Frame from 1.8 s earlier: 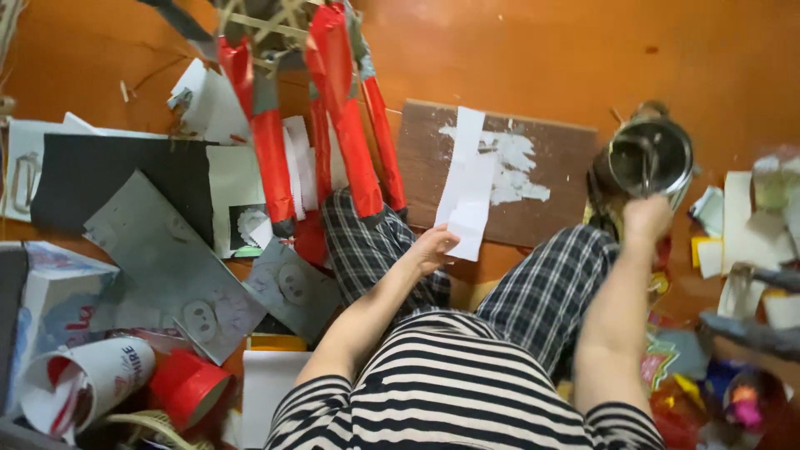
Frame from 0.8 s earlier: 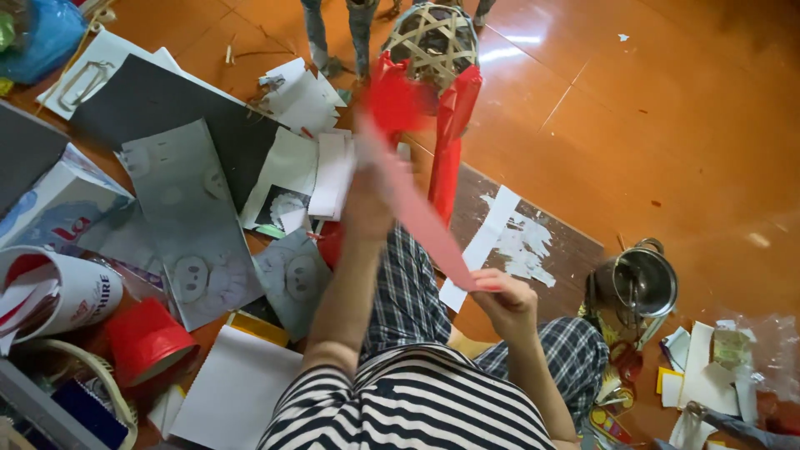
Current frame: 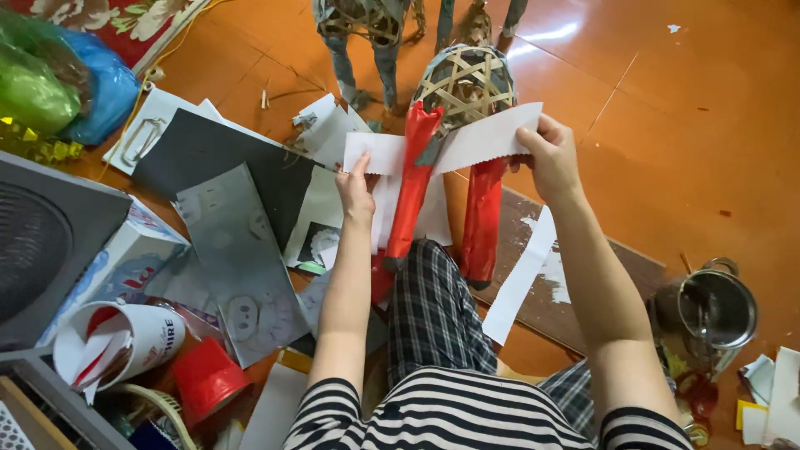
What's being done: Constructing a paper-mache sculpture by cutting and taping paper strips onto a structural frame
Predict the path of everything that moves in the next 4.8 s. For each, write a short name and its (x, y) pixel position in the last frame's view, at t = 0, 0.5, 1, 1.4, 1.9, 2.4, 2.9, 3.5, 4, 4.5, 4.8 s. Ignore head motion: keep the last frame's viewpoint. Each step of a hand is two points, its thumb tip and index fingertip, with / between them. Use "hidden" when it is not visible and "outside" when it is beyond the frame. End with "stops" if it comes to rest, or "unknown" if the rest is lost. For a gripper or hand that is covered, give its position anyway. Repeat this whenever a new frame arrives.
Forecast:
bamboo horse frame with red legs: (456, 125) (456, 125) (456, 125) (456, 125) (456, 125) (456, 125) (482, 107) (482, 109) (485, 119) (487, 122) (462, 131)
red and white paper strip: (450, 146) (472, 139) (480, 138) (480, 139) (482, 141) (455, 102) (437, 106) (441, 115) (439, 130) (437, 123) (415, 130)
left hand: (369, 151)/(361, 152) (426, 147)/(430, 147) (432, 132)/(443, 123) (444, 139)/(447, 122) (459, 132)/(456, 129) (461, 134)/(461, 107) (418, 100)/(424, 104) (429, 91)/(428, 84) (429, 82)/(436, 107) (424, 236)/(411, 205) (403, 224)/(396, 204)
right hand: (516, 130)/(517, 128) (507, 133)/(506, 131) (515, 143)/(512, 139) (514, 141)/(510, 135) (514, 141)/(510, 138) (463, 92)/(462, 98) (457, 133)/(480, 90) (464, 116)/(485, 75) (457, 123)/(484, 79) (458, 106)/(483, 77) (500, 184)/(510, 161)

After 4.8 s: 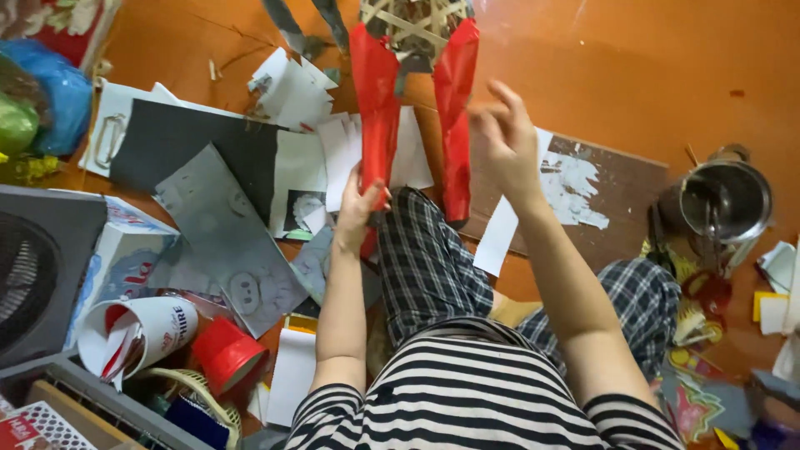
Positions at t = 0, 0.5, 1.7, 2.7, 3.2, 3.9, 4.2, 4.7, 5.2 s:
red and white paper strip: (505, 219) (505, 219) (517, 201) (517, 182) (527, 173) (511, 212) (513, 214) (497, 222) (494, 241)
thin glue stick: (710, 228) hidden hidden (498, 264) (513, 275) (522, 199) (515, 181) (531, 190) (463, 151)
thin dark stick: (716, 228) hidden hidden (504, 263) (518, 275) (532, 189) (523, 170) (549, 183) (488, 135)
left hand: (380, 182)/(372, 158) (465, 244)/(470, 242) (482, 254)/(481, 248) (485, 233)/(488, 235) (486, 216)/(492, 222) (476, 262)/(484, 264) stops
right hand: (477, 119)/(486, 90) (601, 267)/(594, 264) (571, 270)/(568, 248) (519, 311)/(515, 288) (522, 320)/(522, 304) (531, 235)/(537, 228) (524, 212)/(528, 207) (539, 214)/(546, 205) (479, 172)/(484, 165)

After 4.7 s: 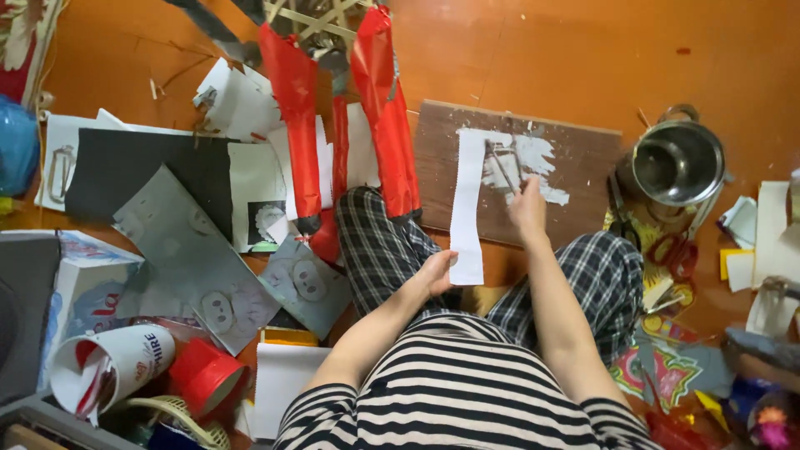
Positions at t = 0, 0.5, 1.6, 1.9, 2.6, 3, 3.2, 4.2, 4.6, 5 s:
bamboo horse frame with red legs: (331, 75) (331, 75) (331, 75) (331, 75) (331, 75) (331, 75) (331, 75) (331, 75) (331, 75) (337, 27)
red and white paper strip: (466, 206) (467, 221) (478, 194) (504, 172) (428, 69) (402, 46) (349, 59) (357, 80) (344, 60) (413, 18)
thin glue stick: (502, 169) (431, 138) (642, 191) (684, 186) stops
thin dark stick: (518, 159) (452, 118) (650, 190) (704, 181) stops
left hand: (460, 249)/(467, 252) (465, 249)/(469, 253) (487, 221)/(484, 203) (516, 185)/(505, 168) (359, 91)/(374, 88) (354, 75)/(355, 64) (349, 63)/(370, 69) (342, 76)/(363, 76) (368, 66)/(375, 58) (410, 70)/(404, 17)
right hand: (515, 192)/(522, 182) (452, 158)/(455, 150) (655, 191)/(645, 186) (594, 187)/(568, 174) (460, 72)/(461, 54) (399, 68)/(391, 53) (372, 67)/(373, 65) (379, 110)/(385, 84) (433, 41)/(411, 24) (410, 56)/(410, 46)

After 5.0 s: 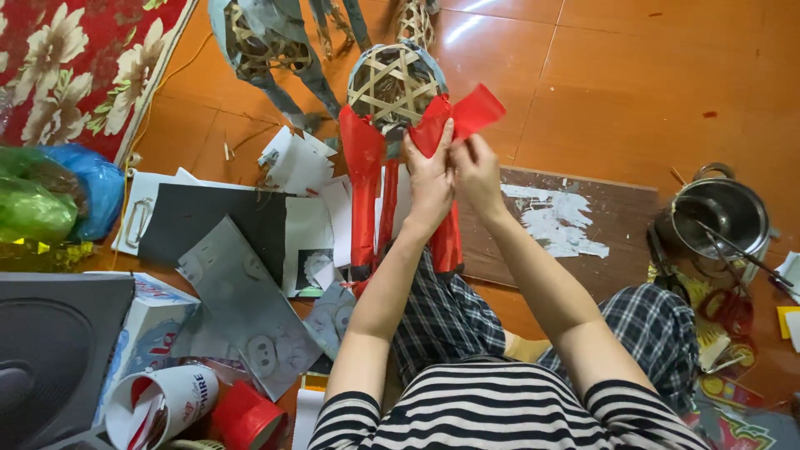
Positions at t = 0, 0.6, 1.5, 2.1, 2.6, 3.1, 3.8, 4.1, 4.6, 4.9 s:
bamboo horse frame with red legs: (396, 131) (396, 128) (392, 132) (394, 126) (405, 132) (396, 144) (401, 148) stops
red and white paper strip: (456, 121) (431, 124) (426, 126) (430, 124) (441, 128) (434, 133) hidden hidden hidden hidden
folded red and white paper strip: hidden hidden hidden hidden hidden (334, 234) (334, 234) (335, 239) (309, 246) (220, 257)
left hand: (453, 160)/(450, 122) (452, 163)/(448, 128) (450, 165)/(445, 130) (443, 171)/(406, 139) (374, 238)/(363, 213) (385, 247)/(377, 229) (345, 282)/(340, 279) (343, 268)/(336, 273) (321, 270)/(314, 267) (314, 232)/(308, 225)
right hand: (453, 150)/(453, 142) (444, 108)/(442, 115) (439, 94)/(438, 107) (463, 96)/(464, 89) (435, 255)/(457, 195) (436, 182)/(458, 154) (540, 248)/(542, 236) (554, 287)/(552, 279) (517, 291)/(514, 286) (523, 286)/(525, 270)

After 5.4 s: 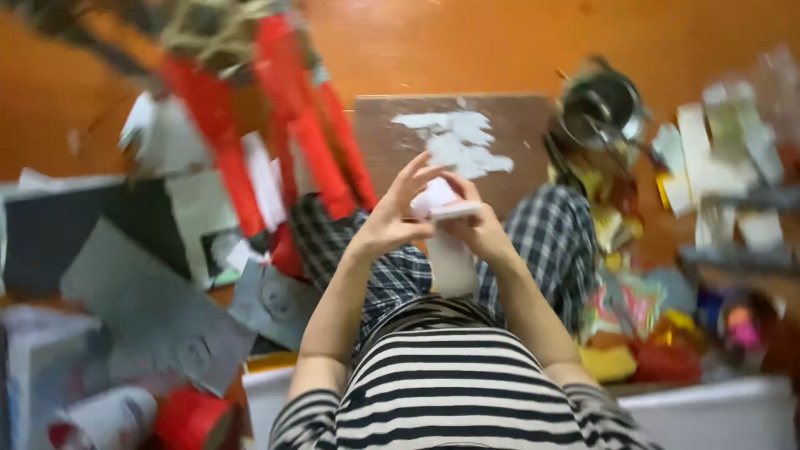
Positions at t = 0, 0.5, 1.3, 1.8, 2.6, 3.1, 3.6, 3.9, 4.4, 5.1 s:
folded red and white paper strip: (448, 225) (490, 167) (500, 165) (487, 173) (463, 184) (478, 213) (473, 215) (475, 220) (494, 223) (457, 196)
red-handled scissors: (634, 175) (634, 175) (674, 195) (534, 252) (520, 265) (497, 263) (490, 253) (501, 245) (502, 212) (506, 248)
left hand: (442, 235)/(438, 168) (425, 154)/(433, 135) (455, 182)/(455, 162) (461, 176)/(458, 142) (455, 185)/(451, 150) (460, 219)/(468, 194) (446, 211)/(453, 190) (446, 217)/(456, 193) (441, 217)/(446, 204) (444, 163)/(455, 179)
right hand: (439, 226)/(440, 188) (510, 208)/(509, 204) (640, 187)/(660, 183) (535, 266)/(506, 253) (530, 284)/(495, 267) (504, 247)/(480, 256) (483, 243)/(472, 253) (485, 239)/(478, 242) (478, 227)/(491, 198) (486, 258)/(481, 239)

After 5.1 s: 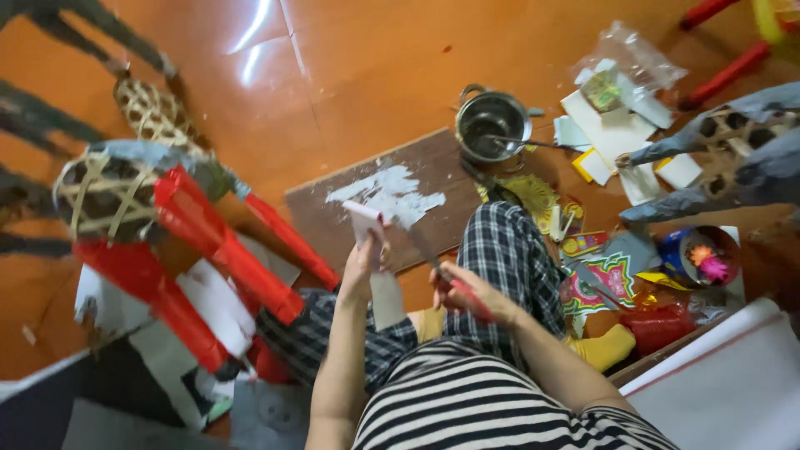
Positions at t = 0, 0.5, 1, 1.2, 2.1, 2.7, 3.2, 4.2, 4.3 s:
folded red and white paper strip: (375, 256) (381, 252) (403, 250) (388, 286) (386, 247) stops
red-handled scissors: (450, 278) (455, 281) (449, 253) (454, 204) (468, 202) stops
thin glue stick: (518, 148) (518, 148) (518, 148) (518, 148) (524, 155) (516, 157) (388, 238) (411, 308) (408, 293)
left hand: (368, 225)/(385, 234) (379, 227)/(386, 245) (401, 260)/(406, 251) (394, 266)/(395, 264) (389, 265)/(385, 261) (378, 269)/(378, 264) (387, 271)/(389, 268) (386, 273)/(389, 272) (386, 277)/(388, 275)
right hand: (440, 293)/(431, 277) (455, 298)/(440, 291) (443, 238)/(442, 257) (444, 214)/(457, 204) (515, 167)/(518, 161) (534, 170)/(524, 165) (442, 249)/(425, 239) (458, 329)/(451, 323) (458, 311)/(443, 297)

